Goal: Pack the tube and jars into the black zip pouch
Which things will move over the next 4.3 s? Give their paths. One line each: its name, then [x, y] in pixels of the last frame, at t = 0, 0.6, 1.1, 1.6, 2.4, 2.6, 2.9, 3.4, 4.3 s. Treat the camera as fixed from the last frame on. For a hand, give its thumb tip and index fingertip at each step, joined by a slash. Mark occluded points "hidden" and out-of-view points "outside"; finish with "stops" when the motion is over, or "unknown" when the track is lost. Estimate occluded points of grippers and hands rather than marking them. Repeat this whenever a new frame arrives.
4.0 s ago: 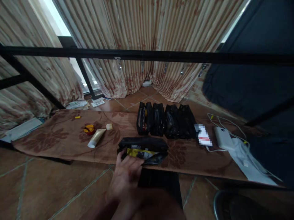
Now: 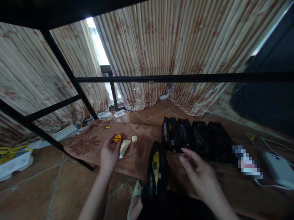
black zip pouch: [156, 170] [157, 167] [164, 169] [166, 169] [163, 168] [161, 163] [160, 165] [161, 168] [160, 157]
cream tube with white cap: [124, 148] [125, 147] [151, 162] [158, 169] [167, 179] [170, 175] [166, 176] [161, 184] hidden
left hand: [121, 142]/[117, 138] [126, 149]/[126, 148] [147, 159]/[157, 159] unknown
right hand: [178, 158]/[179, 152] [165, 160]/[166, 148] [169, 166]/[171, 154] [175, 170]/[175, 158] [175, 172]/[174, 159] [175, 172]/[174, 160] [176, 171]/[174, 160] [173, 168]/[177, 158] [168, 175]/[166, 167]

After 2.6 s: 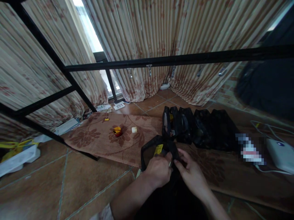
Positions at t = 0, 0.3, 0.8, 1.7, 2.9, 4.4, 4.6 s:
black zip pouch: [161, 153] [160, 154] [161, 158] [160, 147] [155, 148] stops
cream tube with white cap: [170, 164] [166, 165] [161, 173] hidden hidden [146, 156] [146, 155]
left hand: [171, 169]/[174, 156] [164, 170]/[163, 167] [154, 160]/[153, 150] [145, 139]/[148, 134] [153, 165]/[162, 165] [147, 166]/[152, 167] [147, 165]/[152, 165]
right hand: [175, 160]/[174, 149] [176, 160]/[174, 149] [173, 157]/[177, 147] [169, 164]/[166, 156] [173, 143]/[172, 139] [157, 168]/[153, 169] [157, 168]/[153, 168]

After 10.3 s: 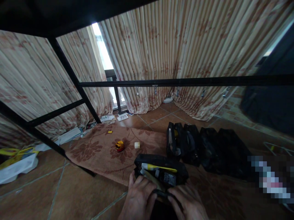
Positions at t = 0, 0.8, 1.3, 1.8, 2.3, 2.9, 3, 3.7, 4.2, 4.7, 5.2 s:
red jar with gold lid: [119, 145] [119, 145] [119, 145] [120, 146] [120, 147] [135, 161] [141, 164] [164, 185] [178, 195] [173, 193] [174, 203]
left hand: [154, 194]/[158, 192] [154, 193]/[159, 192] [154, 191]/[159, 190] [122, 151]/[116, 144] [124, 150]/[120, 141] [140, 166]/[133, 151] [145, 171]/[138, 153] [168, 201]/[165, 168] [178, 216]/[177, 176] [163, 193]/[173, 173] [164, 193]/[174, 173]
right hand: [172, 197]/[168, 194] [173, 197]/[168, 196] [173, 197]/[168, 195] [172, 197]/[168, 193] [172, 196]/[168, 193] [170, 195]/[168, 189] [170, 194]/[167, 187] [170, 195]/[169, 173] [178, 206]/[178, 182] [175, 210]/[180, 194] [172, 210]/[175, 183]

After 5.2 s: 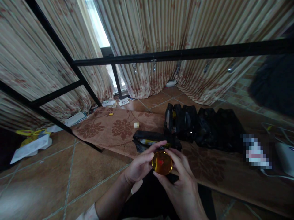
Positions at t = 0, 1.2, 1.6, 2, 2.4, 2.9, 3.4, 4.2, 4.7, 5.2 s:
red jar with gold lid: [162, 163] [165, 162] [166, 161] [165, 161] [163, 162] [163, 163] [163, 163] [167, 160] [174, 159] [170, 163]
left hand: [154, 156]/[166, 143] [158, 154]/[169, 147] [162, 161]/[169, 148] [167, 172]/[170, 149] [162, 166]/[168, 150] [161, 168]/[169, 151] [161, 170]/[169, 151] [167, 174]/[170, 146] [165, 162]/[168, 144] [159, 159]/[168, 148]
right hand: [161, 169]/[166, 150] [162, 168]/[167, 149] [162, 167]/[167, 149] [163, 167]/[167, 150] [162, 168]/[166, 150] [161, 168]/[165, 150] [162, 169]/[166, 151] [164, 167]/[170, 149] [166, 168]/[174, 148] [166, 167]/[171, 149]

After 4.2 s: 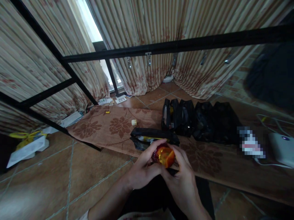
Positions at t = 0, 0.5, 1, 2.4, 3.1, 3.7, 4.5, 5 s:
red jar with gold lid: [164, 156] [170, 154] [166, 158] [169, 156] [176, 164] [169, 158] [168, 157] [173, 158]
left hand: [164, 169]/[167, 142] [163, 157]/[166, 140] [157, 155]/[165, 143] [169, 170]/[167, 143] [180, 180]/[179, 148] [170, 171]/[166, 144] [169, 170]/[165, 145] [172, 171]/[168, 151]
right hand: [162, 162]/[167, 145] [164, 164]/[171, 144] [164, 163]/[169, 145] [178, 154]/[167, 150] [182, 152]/[170, 159] [180, 153]/[168, 162] [176, 155]/[167, 151] [180, 152]/[172, 149]

